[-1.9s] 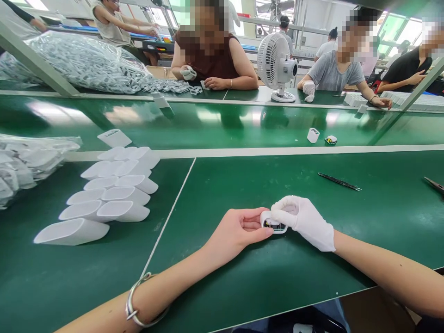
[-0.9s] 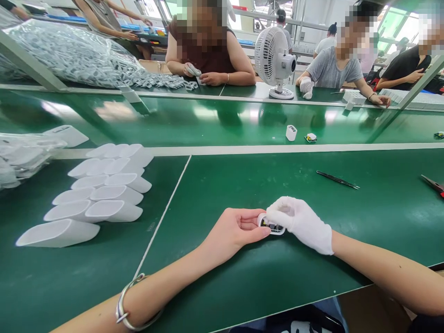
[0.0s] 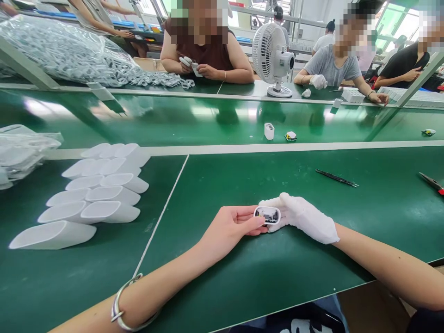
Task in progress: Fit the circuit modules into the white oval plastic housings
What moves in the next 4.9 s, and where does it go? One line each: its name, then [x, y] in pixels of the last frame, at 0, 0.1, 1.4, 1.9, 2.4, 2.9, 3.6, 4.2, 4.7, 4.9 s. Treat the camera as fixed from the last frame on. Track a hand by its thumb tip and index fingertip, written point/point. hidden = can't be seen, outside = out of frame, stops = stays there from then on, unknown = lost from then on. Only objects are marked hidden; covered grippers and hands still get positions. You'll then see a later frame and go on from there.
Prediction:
white oval housing with circuit module inside: [267, 216] [266, 216] [268, 235] [284, 135] [265, 116] stops
white oval plastic housing: [128, 182] [128, 182] [128, 182] [163, 183] [191, 183] [212, 184] [237, 211] [235, 214] [238, 223] [237, 223]
circuit module with white pad: [291, 136] [291, 136] [291, 136] [291, 136] [218, 135] [236, 144] [247, 212] [231, 220] [239, 225] [238, 223]
right hand: [271, 203]/[258, 214] [267, 216]/[258, 212] [270, 245]/[259, 216] [289, 141]/[290, 132] [231, 137]/[240, 127] [255, 159]/[250, 145] [263, 220]/[255, 222] [261, 218]/[251, 204] [260, 228]/[255, 188] [257, 225]/[249, 201]

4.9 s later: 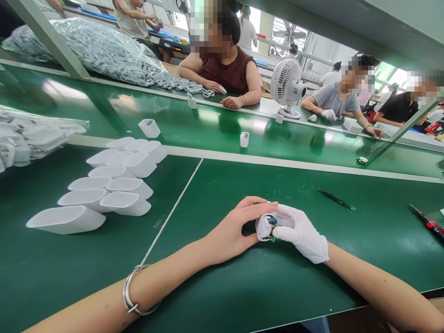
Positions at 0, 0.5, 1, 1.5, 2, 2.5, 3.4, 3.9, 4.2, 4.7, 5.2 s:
white oval plastic housing: [263, 228] [260, 222] [257, 224] [260, 224] [262, 236] [261, 243] [264, 246] [271, 237] [276, 221] [273, 225] [276, 227]
circuit module with white pad: [269, 227] [274, 224] [271, 224] [272, 221] [274, 237] [274, 242] [276, 248] [274, 238] [273, 224] stops
left hand: [264, 230]/[280, 212] [260, 224]/[273, 206] [258, 223]/[274, 208] [265, 229]/[277, 205] [270, 246]/[280, 227] [268, 257]/[274, 242] [267, 259]/[276, 246] [267, 246]/[283, 224] [271, 238]/[272, 199] [274, 237]/[278, 215] [276, 225]/[278, 225]
right hand: [269, 234]/[260, 210] [278, 234]/[280, 212] [275, 235]/[277, 216] [275, 240]/[276, 208] [269, 246]/[263, 237] [269, 263]/[264, 230] [269, 267]/[266, 243] [282, 236]/[266, 212] [280, 231]/[275, 204] [273, 235]/[269, 208] [271, 225]/[262, 219]

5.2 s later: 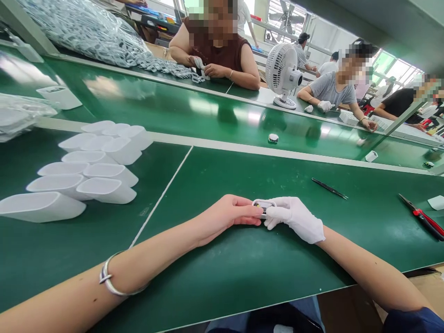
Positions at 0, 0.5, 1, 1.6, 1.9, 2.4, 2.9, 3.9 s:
white oval plastic housing: [264, 208] [266, 211] [267, 211] [265, 209] [263, 205] [264, 205] [262, 201] [260, 199]
circuit module with white pad: [264, 211] [268, 209] [268, 209] [268, 208] [265, 203] [266, 204] [264, 200] [261, 198]
black tweezers: [330, 189] [330, 189] [319, 182] [297, 187] [292, 187] [287, 190] [292, 189] [306, 196]
left hand: [267, 211]/[270, 212] [268, 211]/[266, 217] [268, 210]/[264, 217] [269, 206]/[263, 214] [266, 203]/[262, 211] [267, 205]/[261, 211] [267, 200]/[260, 209] [261, 200]/[257, 206]
right hand: [263, 211]/[254, 207] [267, 224]/[263, 192] [315, 188]/[315, 181] [288, 196]/[288, 183] [289, 183]/[287, 186] [284, 187]/[281, 189] [287, 188]/[287, 186] [296, 189]/[304, 200]

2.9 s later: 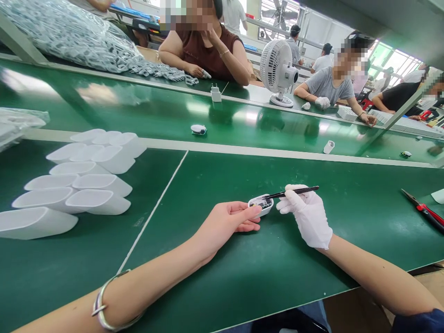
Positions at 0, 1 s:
black tweezers: [291, 192] [306, 197]
right hand: [286, 190]/[286, 188] [296, 189]/[305, 200]

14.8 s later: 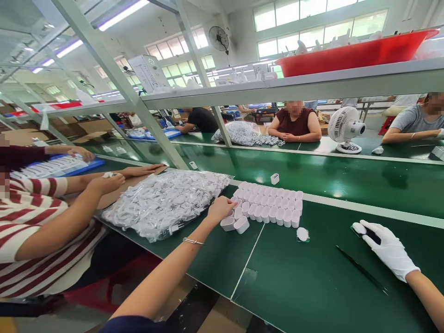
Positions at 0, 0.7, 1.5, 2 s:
white oval plastic housing: [233, 203] [235, 205] [229, 209] [226, 218]
left hand: [237, 203]/[232, 205] [239, 203]/[235, 206] [237, 205]/[236, 202] [231, 223]/[232, 216]

